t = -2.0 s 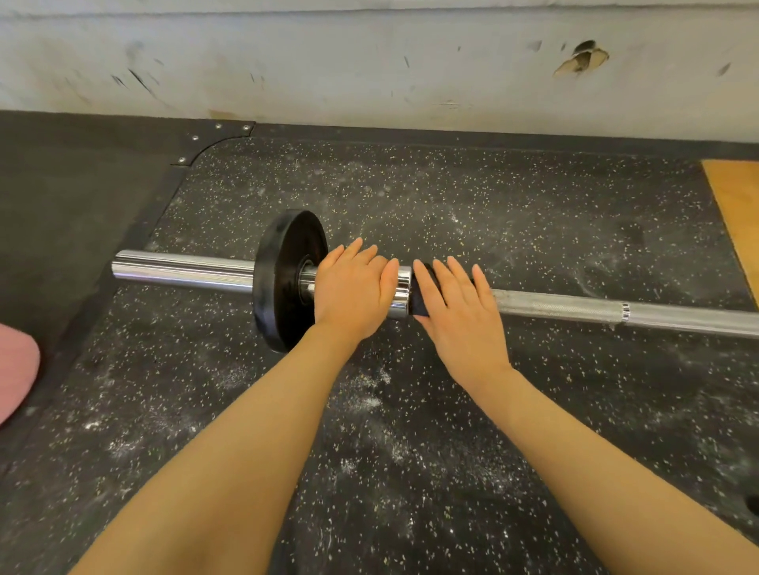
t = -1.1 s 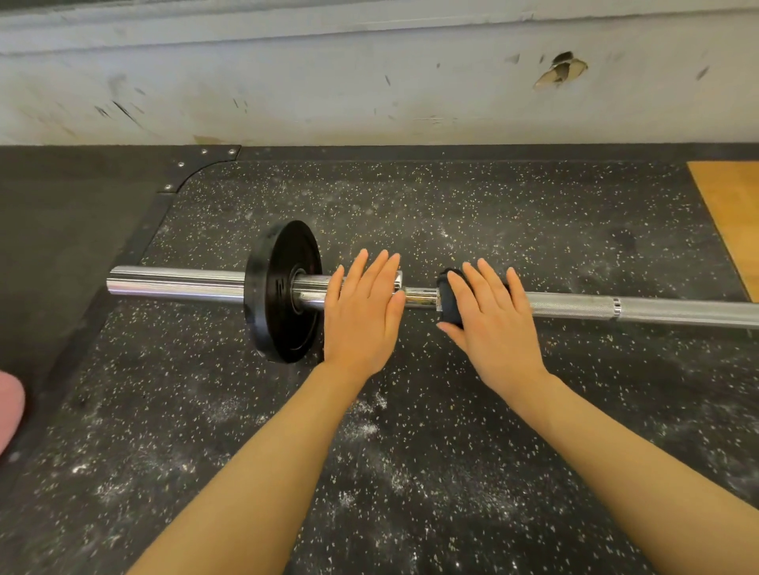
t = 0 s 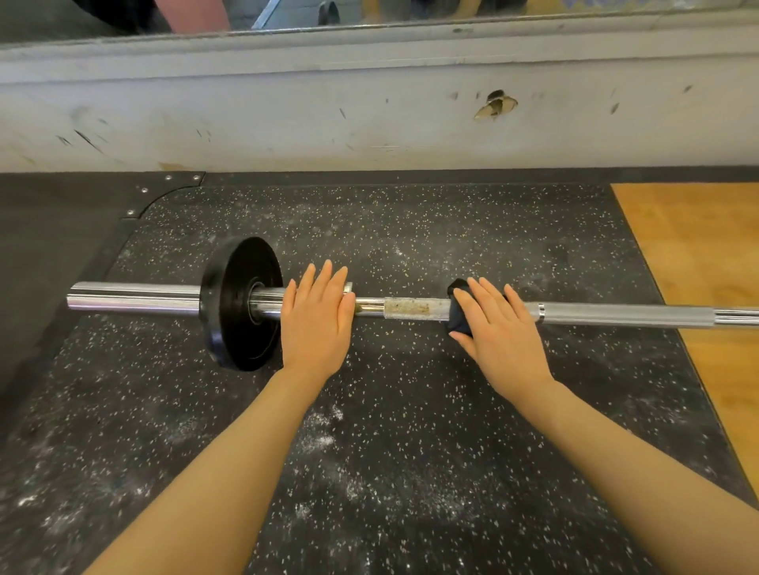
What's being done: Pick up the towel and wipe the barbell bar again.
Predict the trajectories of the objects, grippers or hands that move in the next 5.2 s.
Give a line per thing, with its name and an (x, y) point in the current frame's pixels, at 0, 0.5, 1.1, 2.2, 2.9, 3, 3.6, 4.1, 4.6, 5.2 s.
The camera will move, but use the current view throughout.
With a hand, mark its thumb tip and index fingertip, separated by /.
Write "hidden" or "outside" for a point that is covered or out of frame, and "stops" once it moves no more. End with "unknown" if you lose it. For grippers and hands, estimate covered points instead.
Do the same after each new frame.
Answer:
small black towel: (460, 308) (458, 334) (514, 339) (455, 429) (500, 421) (466, 424) (498, 435) (491, 484) (460, 495) (468, 520)
steel barbell with black weight plate: (409, 308) (432, 342) (447, 342) (418, 455) (427, 452) (427, 451) (427, 468) (432, 533) (428, 523) (434, 552)
left hand: (347, 291)/(342, 269) (418, 341)/(407, 306) (422, 343)/(407, 310) (390, 433)/(369, 402) (384, 431)/(369, 398) (384, 431)/(369, 398) (385, 449)/(369, 415) (361, 524)/(350, 465) (403, 545)/(397, 488) outside/(397, 545)
right hand: (456, 332)/(464, 290) (460, 359)/(460, 316) (513, 360)/(516, 316) (447, 439)/(452, 421) (501, 431)/(501, 411) (469, 432)/(468, 414) (504, 449)/(507, 424) (499, 502)/(498, 470) (464, 503)/(458, 466) (478, 545)/(477, 506)

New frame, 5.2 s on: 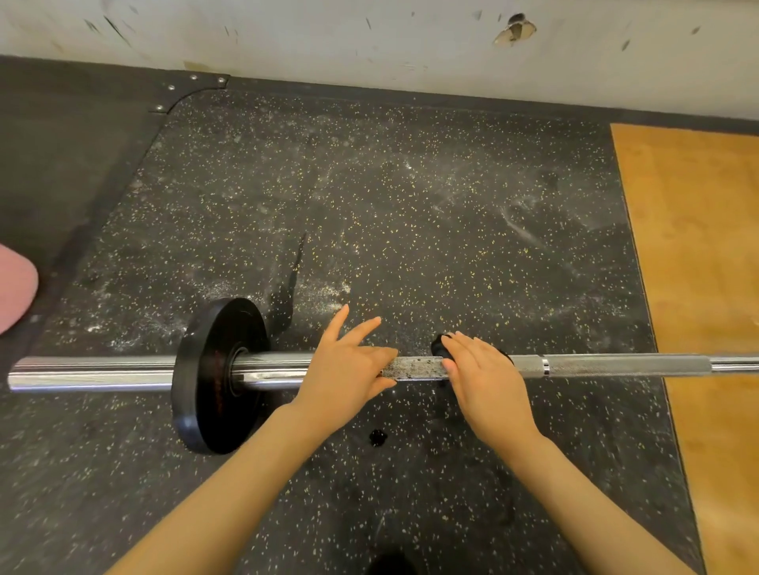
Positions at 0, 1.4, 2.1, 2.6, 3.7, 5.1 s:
small black towel: (442, 349) (442, 395) (465, 407) (443, 409) (498, 340) (420, 245)
steel barbell with black weight plate: (415, 368) (420, 415) (426, 431) (421, 430) (431, 359) (403, 267)
left hand: (387, 391)/(388, 362) (396, 435)/(398, 404) (398, 450)/(392, 423) (399, 443)/(390, 419) (394, 402)/(394, 358) (383, 271)/(381, 256)
right hand: (447, 363)/(450, 341) (446, 404)/(444, 386) (476, 418)/(468, 398) (447, 419)/(446, 397) (511, 344)/(507, 325) (429, 253)/(431, 239)

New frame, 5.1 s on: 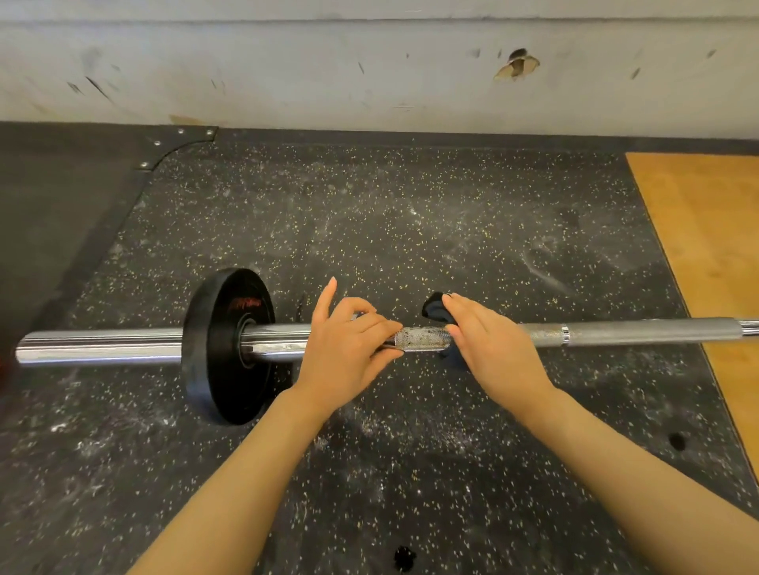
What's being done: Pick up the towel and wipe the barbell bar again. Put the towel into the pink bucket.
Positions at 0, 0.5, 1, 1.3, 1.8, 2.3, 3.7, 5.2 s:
small black towel: (440, 313) (453, 275) (466, 276) (491, 274) (495, 284) (486, 289) (572, 337) (557, 392)
steel barbell with black weight plate: (421, 339) (420, 293) (421, 280) (427, 279) (447, 283) (466, 285) (486, 334) (485, 398)
left hand: (397, 346)/(393, 327) (394, 307)/(390, 283) (394, 292)/(389, 269) (392, 293)/(390, 268) (416, 278)/(406, 259) (453, 279)/(448, 262) (466, 332)/(448, 315) (460, 369)/(433, 348)
right hand: (452, 325)/(451, 304) (463, 288)/(463, 261) (465, 286)/(474, 271) (489, 282)/(490, 259) (491, 295)/(486, 254) (487, 310)/(494, 268) (578, 357)/(572, 312) (559, 414)/(537, 362)

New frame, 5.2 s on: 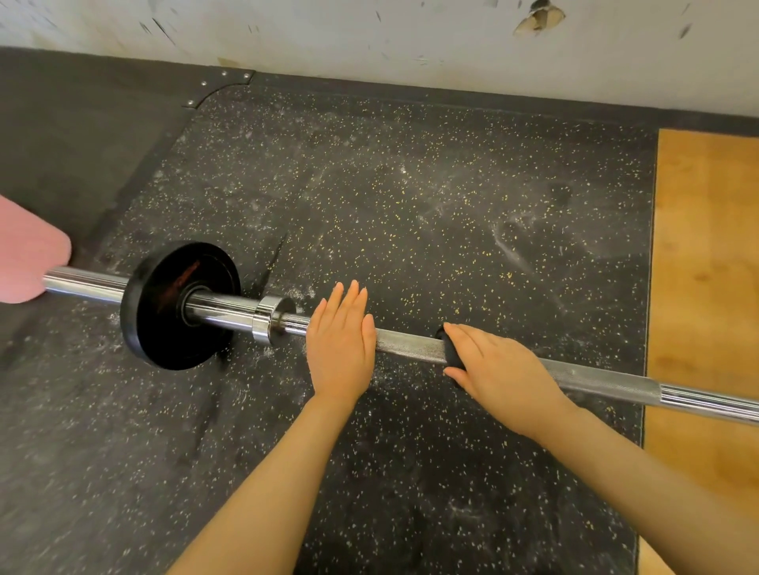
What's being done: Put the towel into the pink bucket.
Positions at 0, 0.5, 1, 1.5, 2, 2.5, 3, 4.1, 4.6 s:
small black towel: (452, 350) (480, 385) (476, 399) (482, 375) (482, 368) (483, 394) (454, 420) (454, 434) (486, 411)
steel barbell with black weight plate: (389, 341) (395, 373) (385, 387) (393, 362) (401, 357) (395, 387) (403, 429) (393, 427) (393, 402)
left hand: (365, 311)/(360, 293) (378, 335)/(370, 315) (418, 363)/(408, 338) (429, 372)/(414, 330) (430, 358)/(419, 318) (407, 361)/(399, 344) (397, 406)/(391, 382) (366, 385)/(362, 370) (372, 361)/(367, 348)
right hand: (444, 368)/(446, 322) (470, 404)/(473, 356) (478, 435)/(482, 384) (468, 398)/(469, 343) (467, 380)/(466, 333) (477, 413)/(475, 365) (436, 435)/(445, 379) (450, 457)/(456, 413) (476, 426)/(475, 377)

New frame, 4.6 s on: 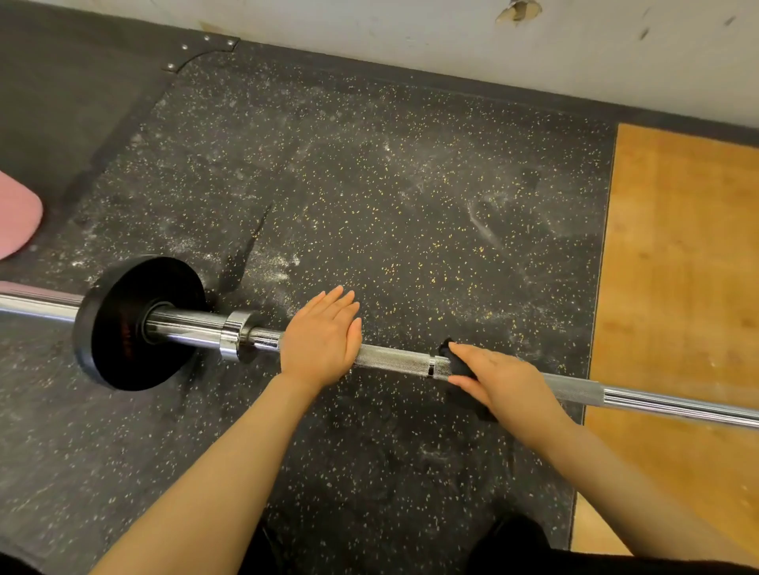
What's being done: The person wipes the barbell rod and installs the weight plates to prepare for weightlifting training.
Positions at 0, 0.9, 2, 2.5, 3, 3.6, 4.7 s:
small black towel: (457, 362) (458, 329) (452, 349) (389, 364) (402, 403) (437, 402) (510, 399)
steel barbell with black weight plate: (374, 357) (380, 328) (373, 343) (364, 368) (362, 407) (366, 398) (412, 398)
left hand: (355, 318)/(350, 309) (363, 288)/(358, 283) (356, 308)/(356, 301) (351, 337)/(351, 325) (342, 378)/(342, 359) (344, 371)/(340, 356) (399, 374)/(391, 353)
right hand: (447, 373)/(448, 333) (447, 341)/(454, 313) (445, 371)/(451, 340) (376, 370)/(373, 337) (387, 410)/(383, 371) (426, 412)/(423, 372) (498, 416)/(502, 377)

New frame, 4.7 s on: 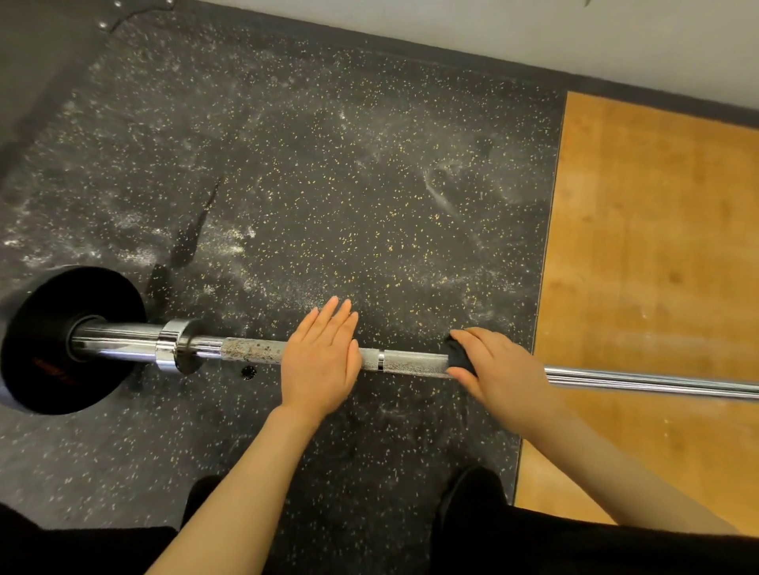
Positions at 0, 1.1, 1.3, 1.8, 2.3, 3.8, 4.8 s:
small black towel: (459, 354) (458, 319) (440, 303) (452, 299) (447, 300) (438, 256) (485, 262)
steel barbell with black weight plate: (368, 359) (378, 319) (379, 305) (379, 300) (379, 299) (389, 252) (391, 252)
left hand: (353, 337)/(347, 318) (369, 292)/(359, 293) (366, 277)/(359, 277) (364, 268)/(359, 274) (366, 269)/(360, 268) (391, 259)/(385, 228) (392, 260)/(385, 225)
right hand: (448, 370)/(453, 335) (450, 329)/(459, 298) (432, 311)/(442, 280) (443, 309)/(454, 281) (440, 308)/(449, 284) (432, 263)/(444, 231) (474, 268)/(489, 245)

